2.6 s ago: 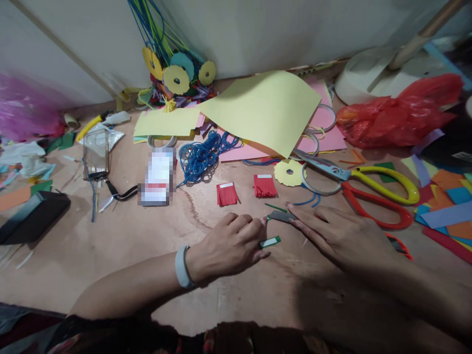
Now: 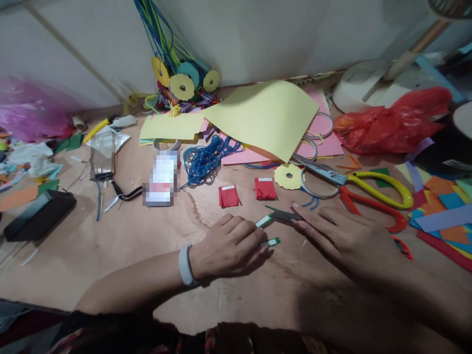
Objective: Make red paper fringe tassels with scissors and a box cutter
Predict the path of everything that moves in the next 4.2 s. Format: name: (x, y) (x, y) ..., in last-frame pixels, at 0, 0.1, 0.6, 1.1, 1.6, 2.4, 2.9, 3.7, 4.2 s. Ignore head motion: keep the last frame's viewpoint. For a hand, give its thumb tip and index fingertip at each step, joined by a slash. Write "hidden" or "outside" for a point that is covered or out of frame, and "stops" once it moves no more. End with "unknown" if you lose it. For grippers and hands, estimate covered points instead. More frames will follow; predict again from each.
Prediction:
orange box cutter: hidden (342, 234) (341, 250) (342, 246) (347, 251) (357, 233) (368, 225) (350, 239) (349, 237)
small green paper strip: (264, 221) (263, 222) (262, 236) (262, 232) (263, 237) (269, 218) (273, 208) (266, 225) (265, 229)
white tape backing strip: (262, 221) (262, 222) (261, 237) (260, 234) (263, 239) (257, 228) (244, 217) stops
left hand: (268, 251)/(266, 234) (263, 243)/(267, 239) (261, 243)/(265, 245) (259, 244)/(260, 248) (268, 245)/(265, 249) (257, 242)/(257, 248) (257, 231)/(257, 241) (262, 238)/(261, 246) (262, 239)/(260, 247)

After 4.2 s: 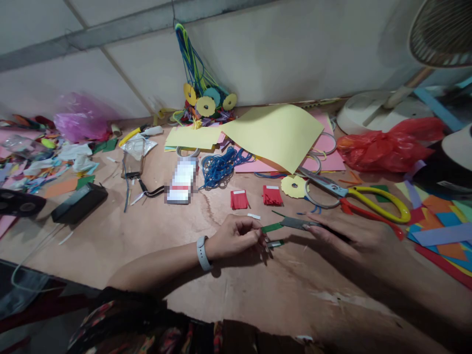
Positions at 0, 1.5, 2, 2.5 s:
orange box cutter: (347, 240) (337, 237) stops
red and yellow scissors: (349, 195) (368, 196) hidden hidden
small green paper strip: (272, 227) (260, 207) (255, 201) (266, 214)
left hand: (269, 235)/(266, 243) (258, 213)/(258, 220) (254, 210)/(256, 217) (265, 222)/(261, 233)
right hand: (315, 231)/(304, 217) (377, 199)/(380, 200) unknown

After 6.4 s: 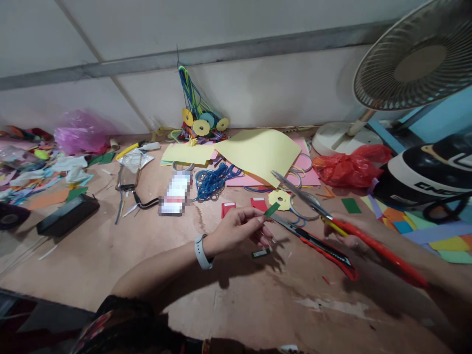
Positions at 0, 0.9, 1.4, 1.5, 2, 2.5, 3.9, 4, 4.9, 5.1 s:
small green paper strip: (271, 210) (278, 217) (284, 229) (284, 228) (299, 210) (300, 201) (285, 246) (285, 245) (283, 232) (284, 231)
left hand: (272, 217)/(269, 224) (278, 226)/(277, 233) (284, 238)/(288, 246) (284, 238)/(288, 247) (290, 253)/(296, 261) (295, 269)/(298, 280) (279, 247)/(280, 247) (281, 242)/(278, 244) (276, 230)/(275, 233) (276, 230)/(274, 232)

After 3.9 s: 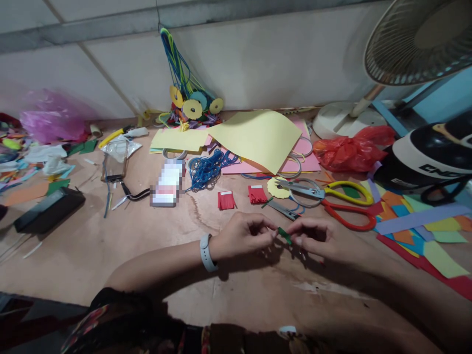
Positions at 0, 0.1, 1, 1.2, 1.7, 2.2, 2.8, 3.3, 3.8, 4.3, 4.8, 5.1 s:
small green paper strip: (284, 235) (284, 233) (283, 221) (283, 220) (284, 217) (300, 189) (296, 187) (295, 188) (296, 187) (301, 192) (302, 197) (302, 197)
small green paper strip with white tape: (259, 243) (259, 243) (259, 243) (259, 243) (259, 243) (259, 243) (259, 243) (259, 243) (259, 243) (259, 243) (258, 255) (252, 252)
left hand: (278, 236)/(279, 236) (280, 231)/(277, 233) (276, 219)/(274, 222) (276, 220)/(273, 221) (276, 223)/(276, 219) (276, 224)/(277, 226) (278, 227)/(278, 231) (278, 228)/(279, 231) (276, 224)/(275, 226) (271, 219)/(272, 218) (244, 221)/(249, 218) (243, 220)/(249, 219)
right hand: (288, 241)/(284, 241) (290, 239)/(286, 240) (290, 226)/(286, 222) (288, 228)/(284, 225) (291, 222)/(290, 222) (314, 195)/(308, 191) (309, 198)/(304, 195) (307, 199)/(302, 190) (308, 198)/(304, 191) (306, 199)/(305, 190) (269, 249)/(262, 243) (267, 247)/(259, 244)

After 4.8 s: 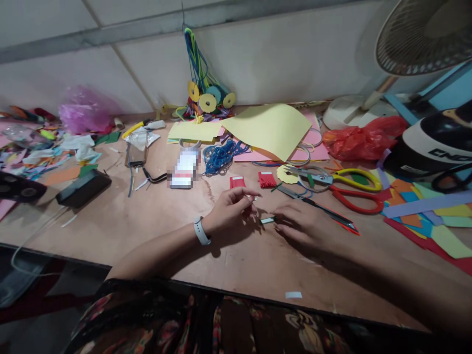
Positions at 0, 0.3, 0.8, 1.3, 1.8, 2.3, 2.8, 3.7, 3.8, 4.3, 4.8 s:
orange box cutter: (321, 207) (321, 207) (321, 207) (321, 207) (321, 207) (316, 206) (330, 224) stops
small green paper strip with white tape: (268, 220) (264, 219) (265, 211) (267, 220) (270, 212) (269, 204) stops
left hand: (255, 197)/(259, 196) (253, 198)/(259, 198) (253, 192)/(255, 209) (271, 219)/(267, 224) (274, 214)/(267, 218) (270, 205)/(268, 208) stops
right hand: (277, 224)/(271, 220) (275, 224)/(267, 222) (279, 223)/(269, 218) (281, 228)/(269, 224) (299, 213)/(292, 203) (336, 219)/(336, 214) unknown

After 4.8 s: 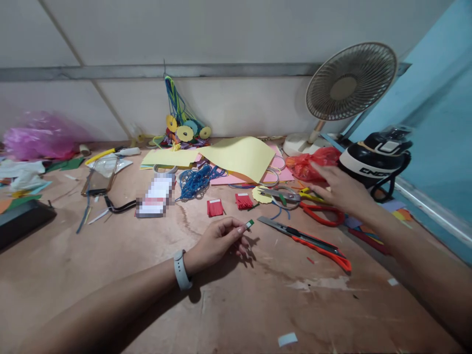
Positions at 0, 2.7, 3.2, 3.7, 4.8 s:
red and yellow scissors: (301, 198) hidden hidden (298, 235) (304, 229)
small green paper strip: (282, 199) hidden hidden (275, 231) (280, 223)
small green paper strip with white tape: (249, 225) (240, 215) (243, 217) (242, 219) (239, 222)
left hand: (250, 226)/(248, 232) (238, 222)/(242, 218) (240, 226)/(244, 222) (241, 226)/(245, 223) (236, 217)/(236, 223)

